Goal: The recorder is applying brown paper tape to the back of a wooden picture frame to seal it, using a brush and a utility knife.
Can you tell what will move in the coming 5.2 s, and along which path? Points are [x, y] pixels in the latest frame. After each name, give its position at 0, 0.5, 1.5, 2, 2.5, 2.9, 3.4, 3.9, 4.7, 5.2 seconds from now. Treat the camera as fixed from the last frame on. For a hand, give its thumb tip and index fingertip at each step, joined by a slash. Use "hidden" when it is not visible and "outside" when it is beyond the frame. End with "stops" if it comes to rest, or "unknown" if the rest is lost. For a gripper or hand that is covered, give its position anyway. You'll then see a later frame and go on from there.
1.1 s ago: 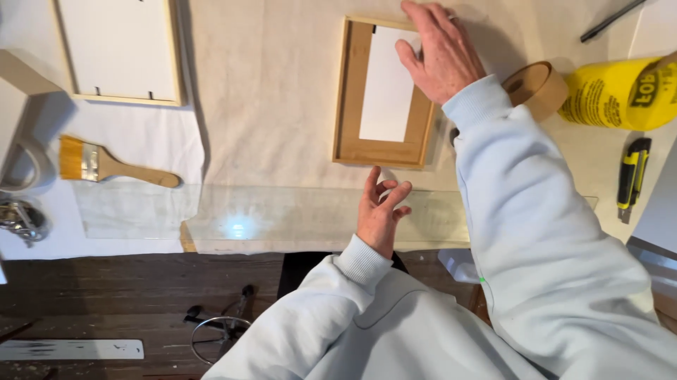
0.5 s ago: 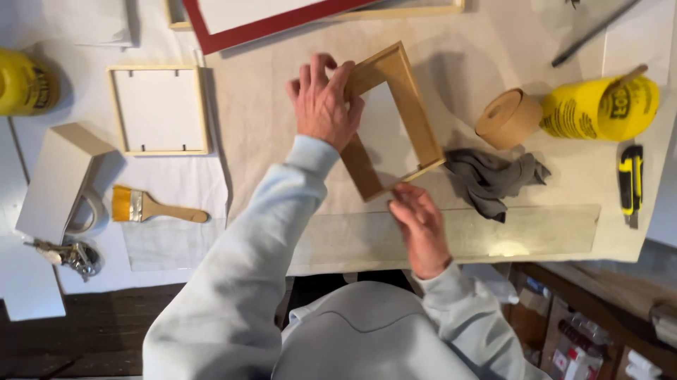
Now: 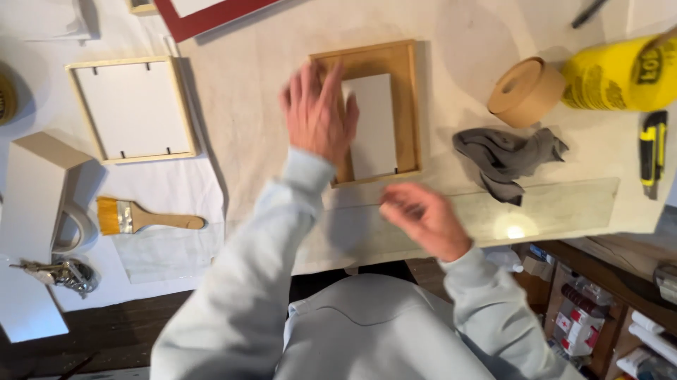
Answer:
wooden picture frame with brown tape on its back: [369, 113] [375, 119] [373, 110] [379, 116] [385, 116] stops
roll of brown paper tape: [526, 92] [526, 92] [526, 92] [526, 92] [526, 92] [526, 92] [546, 90] [562, 128] [422, 222] [392, 205]
left hand: [350, 98]/[340, 59] [335, 139]/[320, 111] [329, 133]/[319, 106] [334, 117]/[324, 105] [397, 116]/[397, 79] [509, 131]/[511, 85] [565, 120]/[542, 77] [596, 152]/[572, 122] [378, 228]/[380, 194] [332, 202]/[357, 178]
right hand: [384, 208]/[381, 190] [377, 122]/[383, 85] [347, 92]/[331, 76] [363, 106]/[342, 87] [482, 197]/[476, 184] [516, 186]/[565, 155] [590, 171]/[627, 144] [584, 175]/[586, 143] [400, 250]/[420, 211] [384, 228]/[405, 187]

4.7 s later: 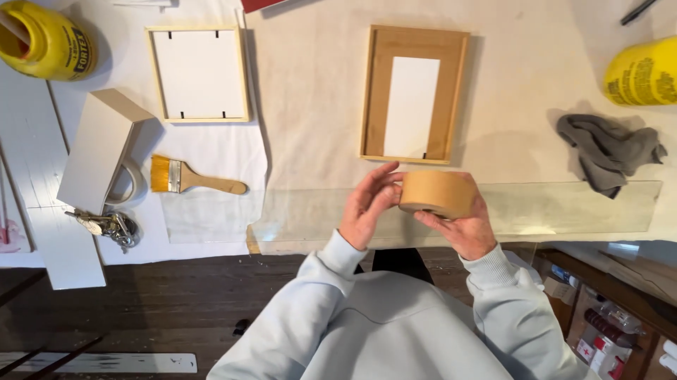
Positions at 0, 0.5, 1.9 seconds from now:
roll of brown paper tape: [438, 194] [409, 175] [453, 146]
left hand: [397, 192]/[398, 163] [353, 167]/[376, 149] [349, 153]/[348, 143]
right hand: [416, 219]/[436, 181] [401, 195]/[423, 155] [439, 169]/[450, 127]

